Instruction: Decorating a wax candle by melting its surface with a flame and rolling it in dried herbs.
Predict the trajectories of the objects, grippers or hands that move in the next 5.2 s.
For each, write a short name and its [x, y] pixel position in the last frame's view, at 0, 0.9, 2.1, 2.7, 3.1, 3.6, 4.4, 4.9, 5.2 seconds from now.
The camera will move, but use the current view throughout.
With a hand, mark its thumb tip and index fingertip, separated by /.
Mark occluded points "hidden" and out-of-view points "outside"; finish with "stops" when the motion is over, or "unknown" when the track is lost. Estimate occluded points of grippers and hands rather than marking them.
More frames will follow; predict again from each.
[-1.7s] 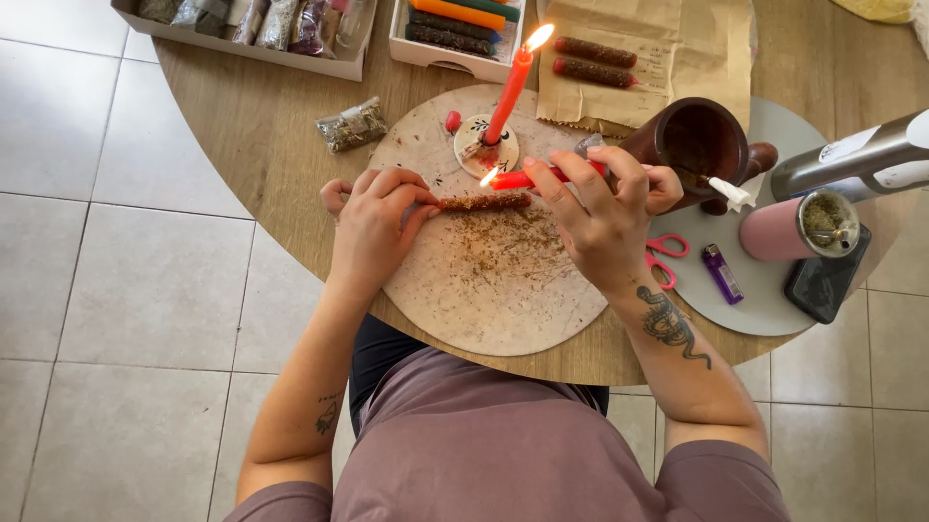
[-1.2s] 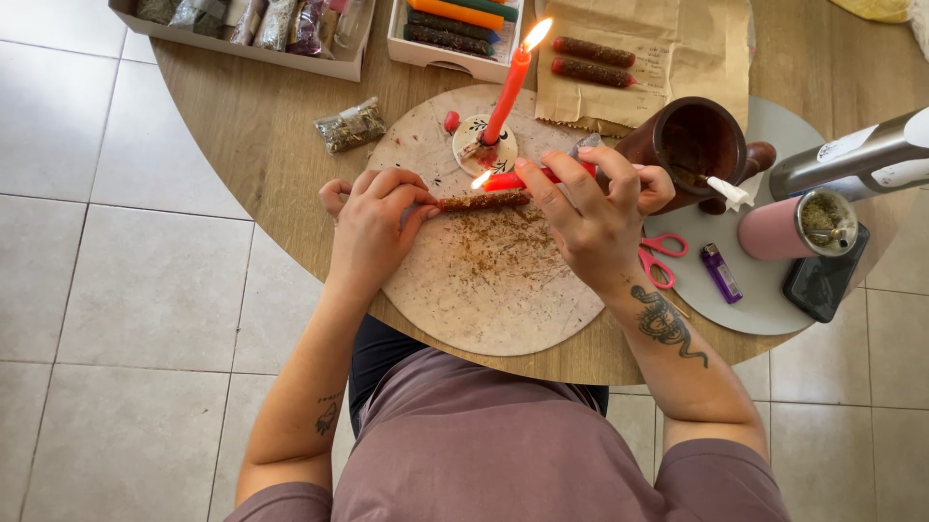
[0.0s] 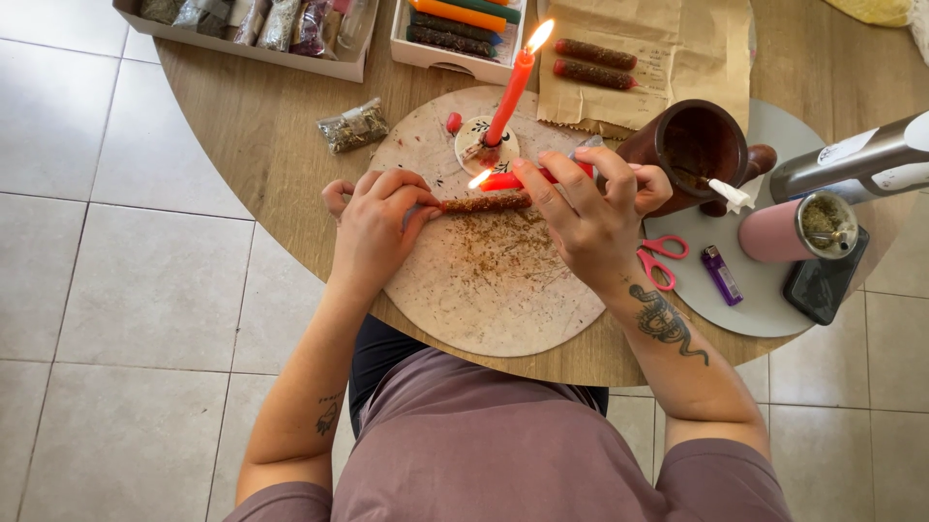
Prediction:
plain red candle: [534, 177] [528, 179] [521, 176] [518, 176] [515, 175] [515, 176] [540, 179] [556, 178] [554, 176]
right hand: [553, 179]/[527, 166] [537, 179]/[519, 169] [529, 181]/[513, 166] [531, 179]/[509, 164] [529, 178]/[505, 164] [518, 181]/[501, 164] [541, 181]/[528, 167] [548, 182]/[543, 169] [547, 179]/[542, 167]

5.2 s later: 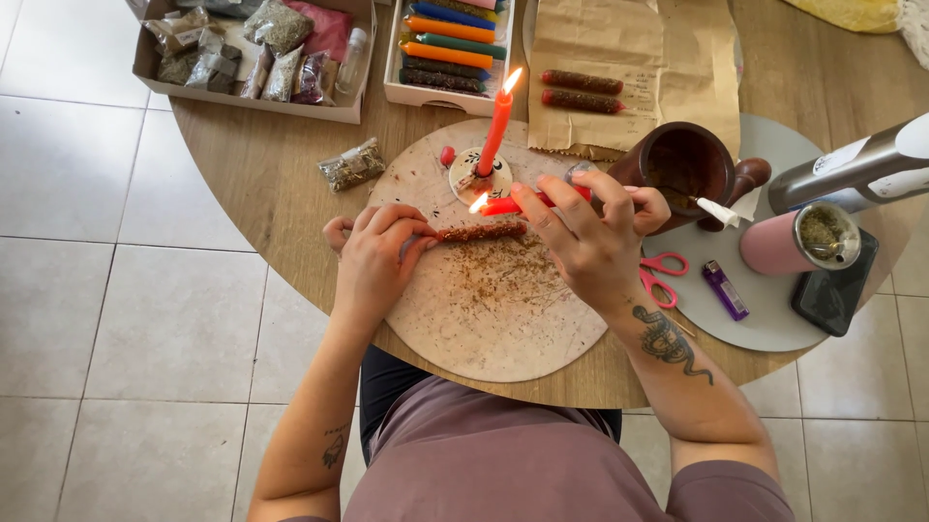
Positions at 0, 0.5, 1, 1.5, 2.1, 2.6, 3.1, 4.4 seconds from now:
plain red candle: [536, 200] [533, 199] [556, 193] [555, 194] [550, 197] [554, 193] [590, 184] [601, 179]
right hand: [529, 204]/[524, 192] [528, 201]/[521, 189] [552, 193]/[547, 186] [556, 192]/[545, 186] [540, 196]/[535, 186] [543, 193]/[540, 184] [578, 184]/[581, 175] [592, 179]/[593, 169]

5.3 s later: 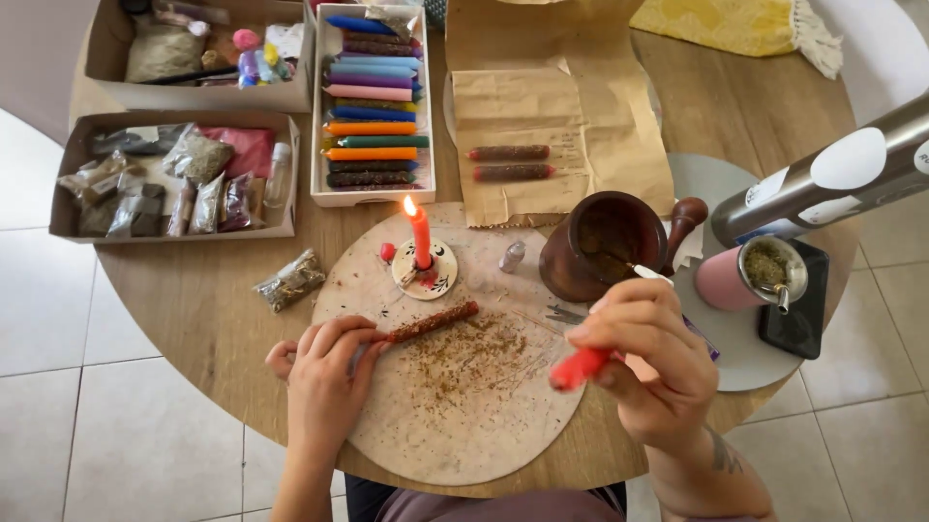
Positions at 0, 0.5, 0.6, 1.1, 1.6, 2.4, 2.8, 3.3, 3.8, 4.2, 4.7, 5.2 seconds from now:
herb-coated red candle: [431, 322] [438, 329] [436, 328] [433, 327] [435, 336] stops
plain red candle: [584, 364] [551, 352] [556, 344] [552, 347] [566, 360] [555, 366] stops
thin wooden skewer: [557, 335] [557, 335] [557, 335] [557, 335] [557, 335] [516, 347] [518, 349] [519, 350] [516, 353] [519, 354] [517, 357] [513, 360]
left hand: [380, 342]/[378, 339] [389, 348]/[384, 349] [388, 347]/[382, 348] [384, 342]/[379, 345] [390, 357]/[382, 362] [396, 365]/[390, 371] stops
right hand: [601, 368]/[581, 336] [569, 342]/[578, 327] [575, 330]/[583, 319] [567, 345]/[579, 349] [594, 356]/[605, 357] [543, 365]/[532, 355] [545, 365]/[532, 356] [544, 364]/[532, 354] stops

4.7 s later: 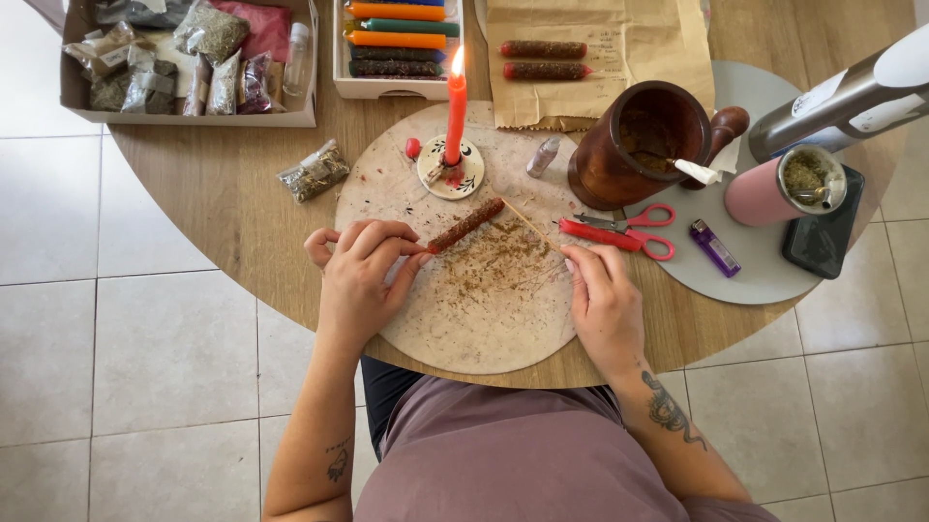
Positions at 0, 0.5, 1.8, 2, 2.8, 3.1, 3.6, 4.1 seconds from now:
herb-coated red candle: [466, 226] [464, 225] [461, 227] [460, 226] [466, 236] [473, 242] [480, 232] [492, 241]
thin wooden skewer: [552, 241] [549, 240] [595, 268] [635, 279] stops
left hand: [423, 248]/[417, 254] [424, 249]/[418, 254] [413, 242]/[410, 245] [413, 243]/[408, 245] [412, 244]/[413, 247] [417, 243]/[416, 244] [419, 238]/[420, 245] [439, 250]/[436, 250]
right hand: [575, 263]/[563, 252] [575, 261]/[562, 248] [608, 273]/[603, 265] [591, 264]/[599, 251] [523, 247]/[511, 223] [535, 258]/[522, 232] [547, 248]/[532, 223] [646, 223]/[659, 205]

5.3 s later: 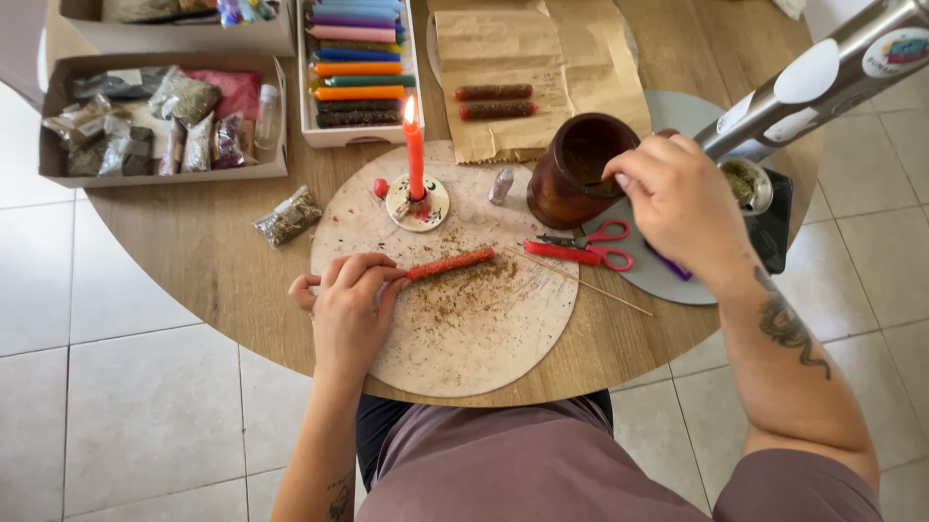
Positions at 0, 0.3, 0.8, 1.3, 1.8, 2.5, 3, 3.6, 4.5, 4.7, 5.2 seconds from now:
gold spoon with white handle: [610, 181] [629, 171] [623, 160] [621, 174] [573, 198] [448, 247] [445, 254] [622, 148] [620, 166] [532, 214] [460, 246]
right hand: [619, 177]/[613, 178] [649, 165]/[632, 165] [639, 160]/[628, 151] [634, 167]/[622, 168] [591, 189]/[572, 191] [465, 242]/[447, 242] [467, 248]/[440, 248] [626, 146]/[620, 148] [632, 160]/[623, 163] [543, 213]/[529, 211] [480, 247]/[456, 244]

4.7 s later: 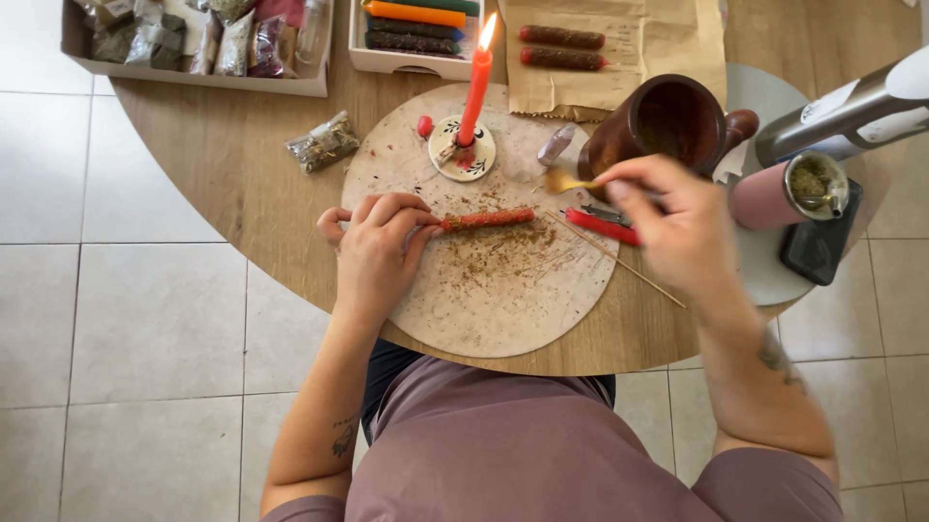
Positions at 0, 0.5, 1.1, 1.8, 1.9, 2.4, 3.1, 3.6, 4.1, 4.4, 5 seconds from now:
gold spoon with white handle: [601, 184] [510, 207] [493, 214] [683, 155] [691, 130] [696, 147] [550, 207] [531, 203] [517, 207] [526, 208] [532, 201]
right hand: [613, 185]/[599, 180] [532, 212]/[507, 204] [523, 219]/[497, 210] [697, 149]/[683, 152] [704, 123]/[695, 123] [707, 147]/[689, 145] [553, 208]/[542, 201] [542, 201]/[529, 202] [533, 206]/[512, 207] [542, 208]/[526, 209] [545, 201]/[531, 202]

